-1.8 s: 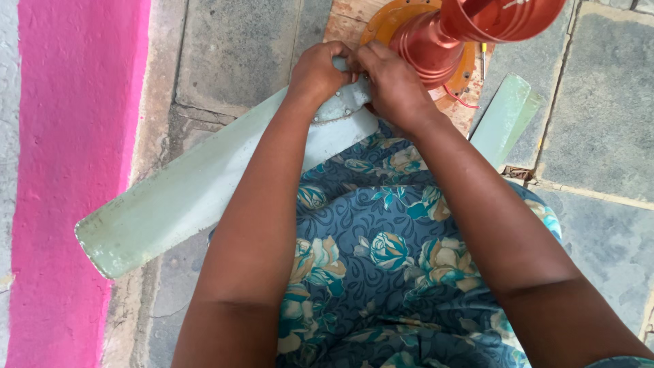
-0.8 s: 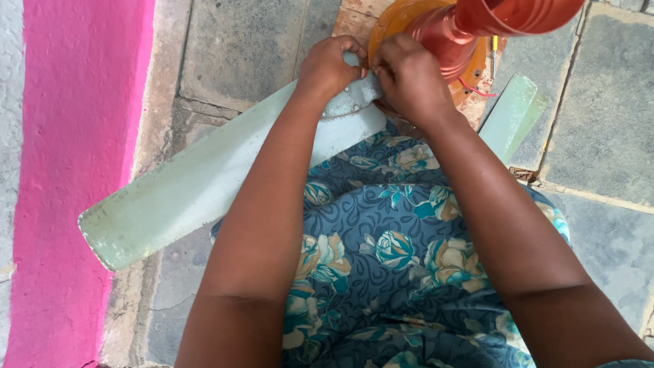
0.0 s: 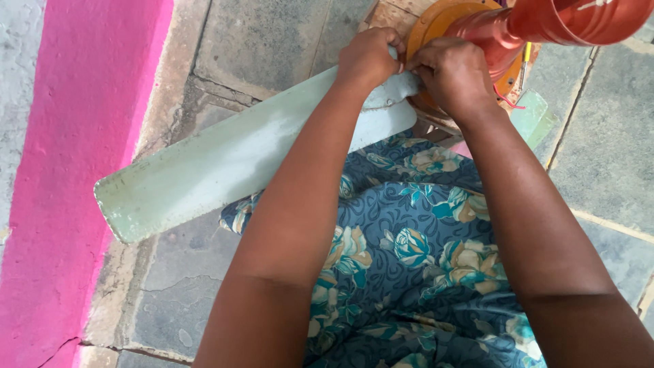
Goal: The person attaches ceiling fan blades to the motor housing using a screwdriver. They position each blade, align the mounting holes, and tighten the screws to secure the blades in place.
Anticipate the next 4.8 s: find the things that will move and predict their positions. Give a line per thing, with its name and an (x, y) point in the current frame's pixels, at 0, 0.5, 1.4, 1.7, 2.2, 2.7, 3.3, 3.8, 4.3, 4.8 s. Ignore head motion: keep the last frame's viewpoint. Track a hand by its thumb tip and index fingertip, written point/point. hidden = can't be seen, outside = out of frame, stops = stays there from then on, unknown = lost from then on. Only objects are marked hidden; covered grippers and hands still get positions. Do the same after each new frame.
pale green fan blade: (250, 156) (253, 158) (252, 157) (253, 156) (252, 158) (261, 157) (262, 152) (260, 147) (262, 148) (272, 138)
green-handled screwdriver: (527, 51) (527, 51) (527, 51) (527, 51) (527, 51) (527, 51) (553, 95) (578, 139) (510, 131) (453, 40)
left hand: (398, 70)/(398, 56) (400, 70)/(397, 51) (402, 69)/(397, 52) (402, 71)/(395, 53) (400, 72)/(397, 56) (396, 77)/(396, 58) (388, 67)/(385, 50) (385, 57)/(381, 38) (380, 59)/(375, 35) (466, 2)/outside
right hand: (418, 70)/(411, 66) (417, 69)/(418, 63) (423, 69)/(419, 55) (414, 64)/(423, 58) (412, 65)/(423, 58) (557, 73)/(551, 77) (561, 48)/(558, 53) (541, 149)/(538, 144) (475, 141)/(473, 136) (434, 70)/(446, 62)

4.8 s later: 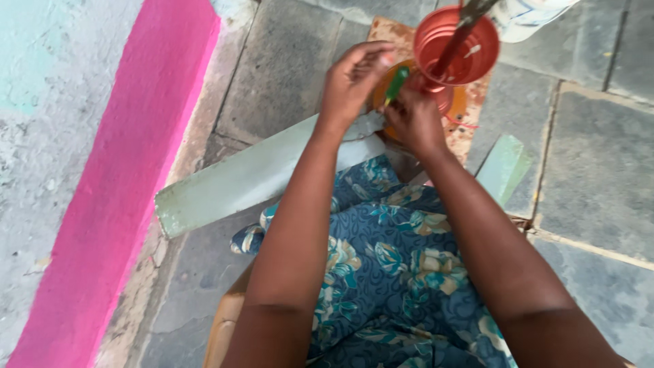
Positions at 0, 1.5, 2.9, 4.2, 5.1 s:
green-handled screwdriver: (394, 88) (385, 61) (385, 63) (395, 59) (389, 63)
left hand: (388, 60)/(389, 46) (396, 73)/(393, 44) (398, 70)/(377, 41) (398, 64)/(407, 47) (398, 67)/(399, 48)
right hand: (385, 110)/(393, 104) (381, 98)/(386, 95) (381, 100)/(391, 92) (384, 95)/(387, 90) (380, 96)/(386, 99)

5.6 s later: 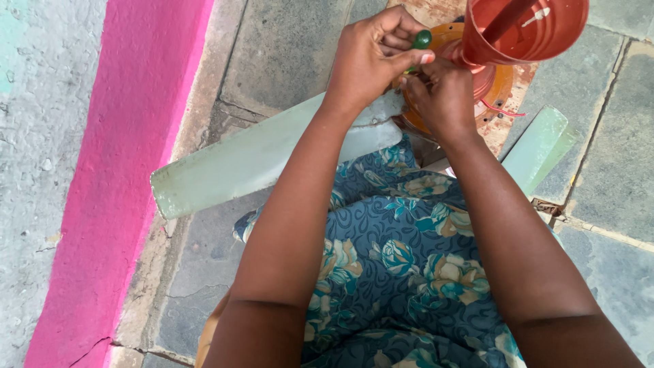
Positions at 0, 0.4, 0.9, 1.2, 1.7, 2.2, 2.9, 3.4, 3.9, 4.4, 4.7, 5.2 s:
pale green fan blade: (531, 149) (531, 149) (531, 149) (531, 149) (531, 149) (531, 149) (531, 149) (531, 149) (557, 179) outside outside outside
green-handled screwdriver: (420, 45) (422, 44) (423, 47) (422, 50) (434, 50) (424, 79) (551, 254) (550, 234) (549, 227) (556, 261) (629, 358) outside
left hand: (430, 56)/(418, 37) (436, 59)/(418, 34) (433, 63)/(418, 46) (434, 64)/(421, 45) (453, 62)/(436, 44) (429, 35)/(429, 19) (582, 228)/(569, 240) (568, 208)/(537, 230) (566, 197)/(535, 222) (591, 240)/(574, 253) outside outside
right hand: (405, 80)/(413, 75) (409, 79)/(413, 74) (407, 78)/(414, 73) (405, 80)/(414, 70) (419, 77)/(427, 67) (496, 127)/(488, 110) (554, 193)/(544, 190) (502, 220)/(497, 218) (520, 216)/(509, 214) (647, 235)/(640, 235) outside outside

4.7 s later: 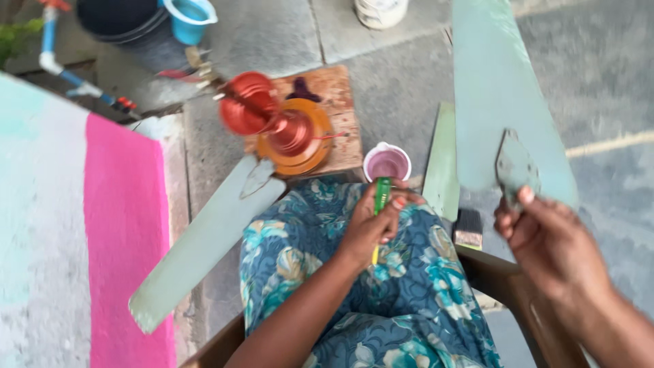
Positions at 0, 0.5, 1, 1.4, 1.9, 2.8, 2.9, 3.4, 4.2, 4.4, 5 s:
pale green fan blade: (501, 102) (424, 87) (489, 152) (496, 110) (468, 107) (449, 112) (451, 116) (446, 124) (434, 124) (444, 127) (437, 123)
green-handled screwdriver: (379, 220) (303, 248) (240, 201) (286, 144) (320, 129) (305, 138) (311, 134) (319, 136) (313, 143) (317, 149) (328, 164)
orange and copper fan motor: (290, 133) (290, 133) (290, 133) (291, 117) (283, 114) (276, 108) stops
left hand: (401, 198)/(404, 187) (333, 275)/(336, 222) (242, 165)/(250, 167) (298, 145)/(296, 137) (319, 137)/(312, 106) (316, 135)/(315, 142) (325, 132)/(326, 140) (329, 137)/(331, 135) (314, 130)/(316, 144) (318, 142)/(325, 155) (326, 131)/(335, 137)
right hand: (525, 193)/(515, 209) (485, 322)/(400, 272) (494, 173)/(483, 170) (457, 119)/(455, 121) (446, 113)/(447, 112) (421, 120)/(421, 119) (428, 123)/(427, 124) (428, 139)/(430, 136) (429, 145)/(433, 142) stops

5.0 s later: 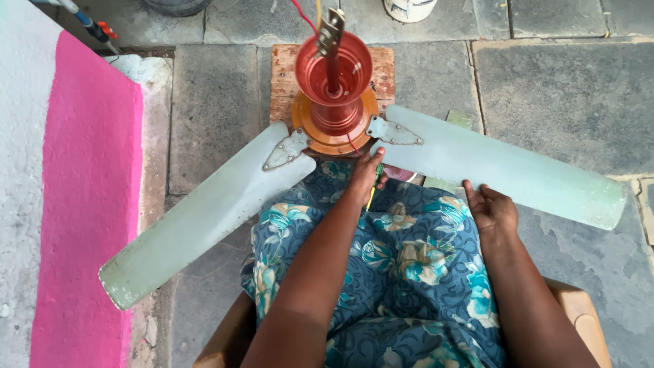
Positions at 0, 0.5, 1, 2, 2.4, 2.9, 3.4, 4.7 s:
pale green fan blade: (498, 166) (495, 167) (485, 164) (484, 165) (483, 182) (481, 179) (479, 176) (485, 164)
green-handled screwdriver: (375, 184) (374, 179) (374, 175) (375, 174) hidden hidden hidden (381, 172)
small metal screw: hidden hidden hidden (395, 92) (383, 111) (381, 112) (382, 107) (374, 112)
right hand: (486, 187)/(487, 180) (498, 189)/(494, 198) (408, 95)/(406, 89) (400, 97)/(397, 91) (391, 113)/(387, 106) (387, 107)/(384, 102) (387, 103)/(383, 97) (381, 112)/(378, 106)

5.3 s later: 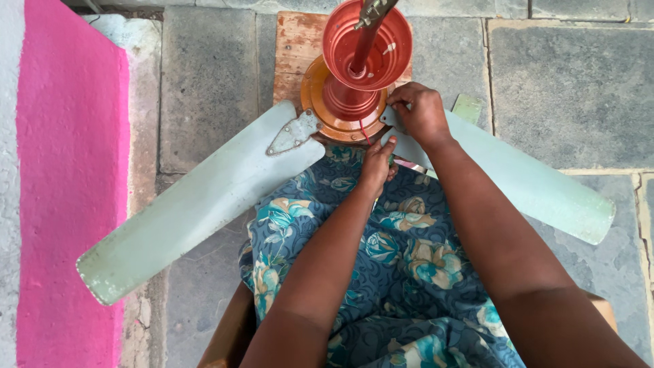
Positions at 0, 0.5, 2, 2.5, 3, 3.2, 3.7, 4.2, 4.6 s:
pale green fan blade: (501, 172) (503, 166) (500, 154) (504, 156) stops

